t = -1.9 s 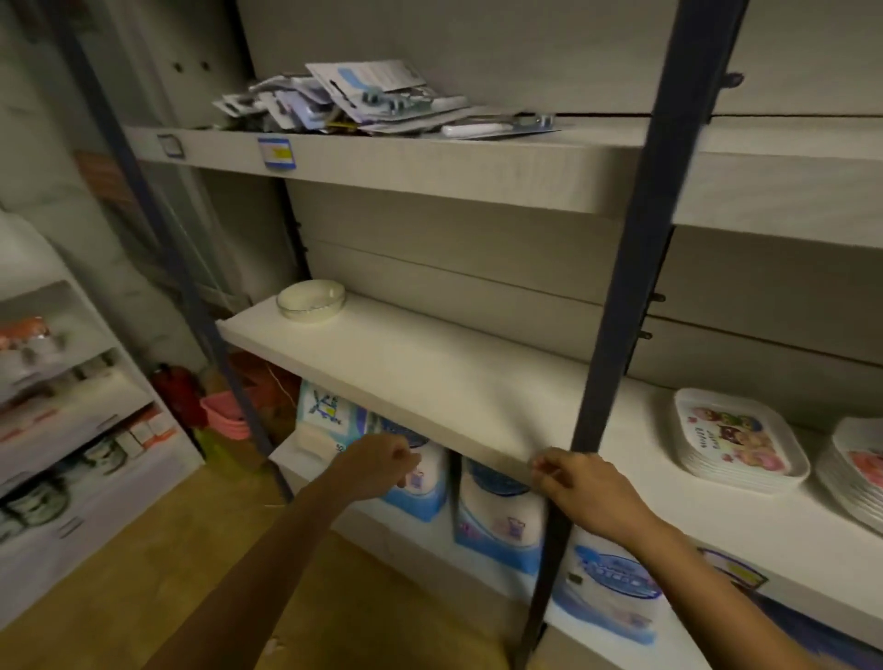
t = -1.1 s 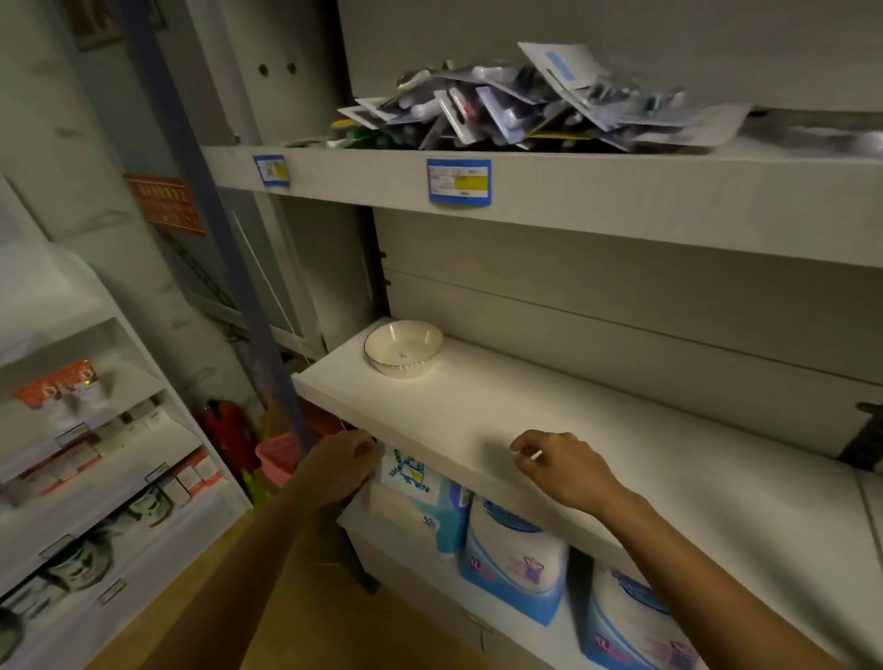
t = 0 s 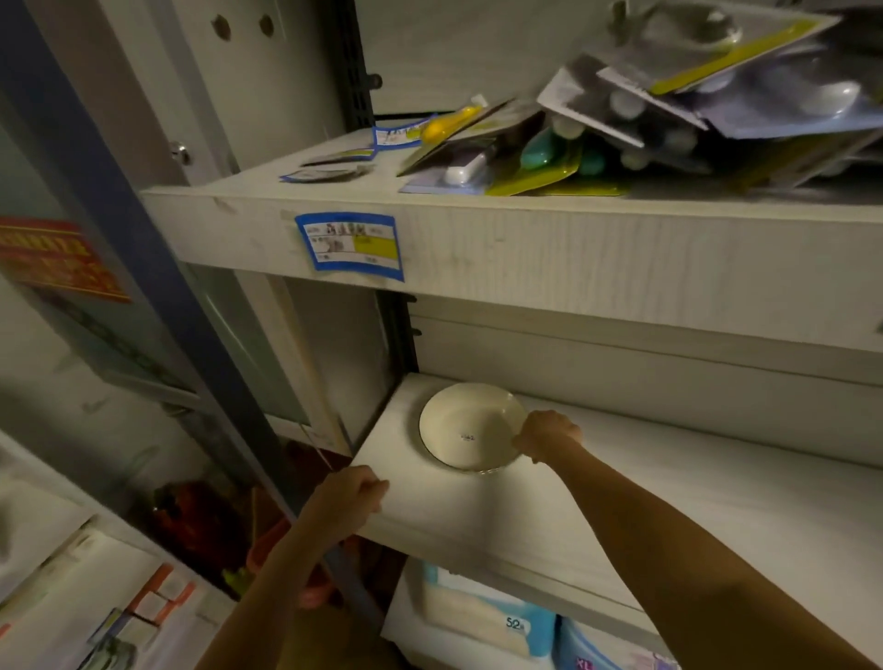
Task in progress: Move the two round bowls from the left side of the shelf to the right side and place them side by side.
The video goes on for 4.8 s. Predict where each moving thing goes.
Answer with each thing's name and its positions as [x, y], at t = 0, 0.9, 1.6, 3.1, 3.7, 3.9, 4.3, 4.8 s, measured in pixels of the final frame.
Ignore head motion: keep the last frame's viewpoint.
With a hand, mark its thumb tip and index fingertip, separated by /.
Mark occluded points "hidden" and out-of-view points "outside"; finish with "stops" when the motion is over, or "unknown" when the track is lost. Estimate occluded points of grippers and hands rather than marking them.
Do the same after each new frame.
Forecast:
cream round bowl: [472, 427] [631, 470] outside hidden hidden outside outside outside
cream round bowl: hidden [472, 427] [737, 567] outside outside outside outside outside
left hand: [387, 480]/[385, 496] [440, 456]/[444, 457] [675, 577]/[691, 581] outside outside outside unknown
right hand: [523, 445]/[527, 449] [714, 489]/[721, 533] outside unknown

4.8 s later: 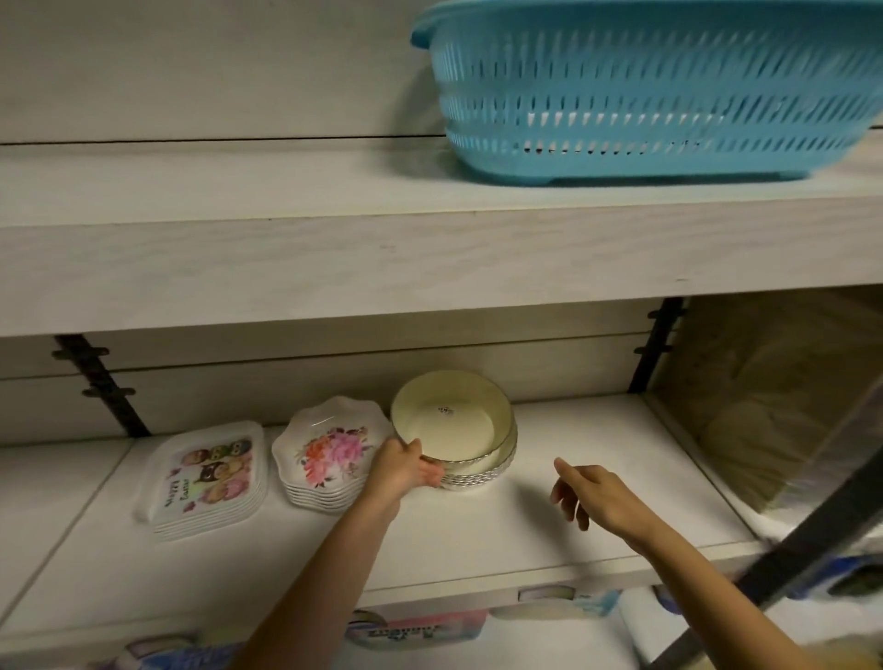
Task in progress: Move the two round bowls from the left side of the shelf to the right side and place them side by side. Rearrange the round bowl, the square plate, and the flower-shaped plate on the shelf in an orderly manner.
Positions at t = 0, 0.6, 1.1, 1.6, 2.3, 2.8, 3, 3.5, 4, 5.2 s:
cream round bowl: [451, 417] [461, 430] [460, 429] [484, 458] [329, 493] [74, 471] [39, 477] [46, 511] [32, 518] [32, 518]
stack of patterned round bowls: [466, 477] [466, 477] [462, 473] [486, 508] [332, 563] [76, 536] [50, 536] [69, 563] [51, 562] [51, 562]
stack of flower-shaped plates: [331, 453] [331, 453] [331, 453] [331, 453] [331, 453] [331, 453] [331, 453] [331, 453] [331, 453] [370, 454]
left hand: [417, 440]/[422, 448] [425, 465]/[406, 468] [417, 434]/[408, 436] [439, 480]/[444, 464] [259, 515]/[259, 510] outside outside outside [47, 491]/[41, 467] [310, 456]/[321, 449]
right hand: [554, 456]/[552, 504] [535, 448]/[534, 460] [502, 435]/[495, 420] [532, 479]/[528, 450] [392, 505]/[380, 469] [121, 482]/[135, 456] [83, 488]/[105, 473] [78, 520]/[97, 519] [211, 453]/[207, 448] [412, 462]/[423, 456]

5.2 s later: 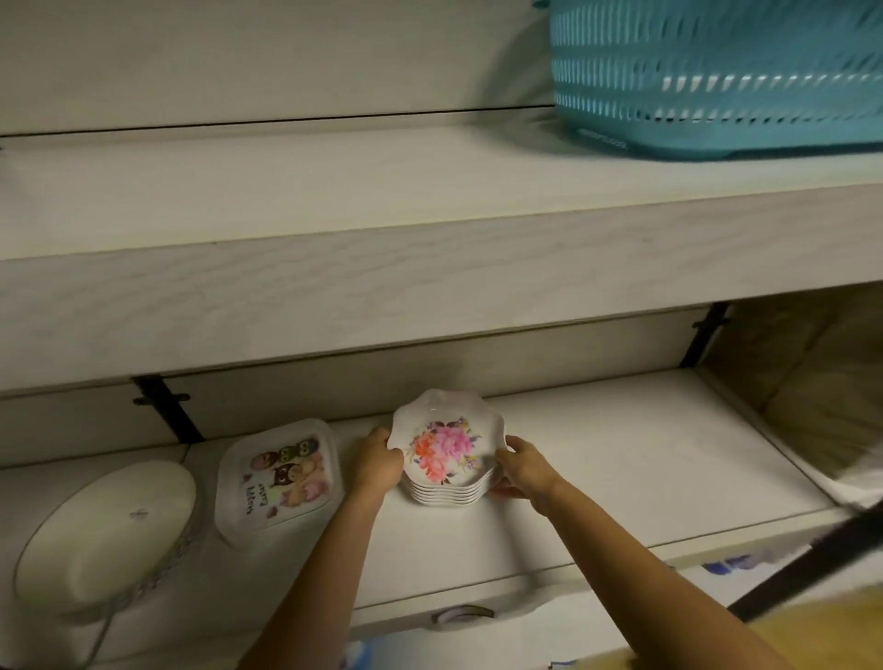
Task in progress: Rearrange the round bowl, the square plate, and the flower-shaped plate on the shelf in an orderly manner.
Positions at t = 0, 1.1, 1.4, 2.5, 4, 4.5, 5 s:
cream round bowl: [108, 536] [108, 536] [108, 536] [108, 536] [108, 536] [108, 536] [130, 525]
stack of patterned round bowls: [131, 580] [131, 580] [131, 580] [131, 580] [131, 580] [131, 580] [151, 582]
stack of flower-shaped plates: [446, 446] [616, 461] stops
stack of square cartoon plates: [279, 481] [279, 481] [279, 481] [281, 478] [445, 516] stops
left hand: [390, 453]/[397, 445] [583, 465]/[566, 470] [493, 460]/[485, 458] [237, 520]/[227, 488] [350, 519]/[332, 491] [100, 517]/[70, 505] [59, 551]/[47, 536]
right hand: [492, 453]/[495, 445] [684, 444]/[680, 425] [612, 427]/[595, 399] [324, 479]/[332, 461] [468, 501]/[483, 462] [238, 505]/[257, 477] [189, 523]/[204, 508]

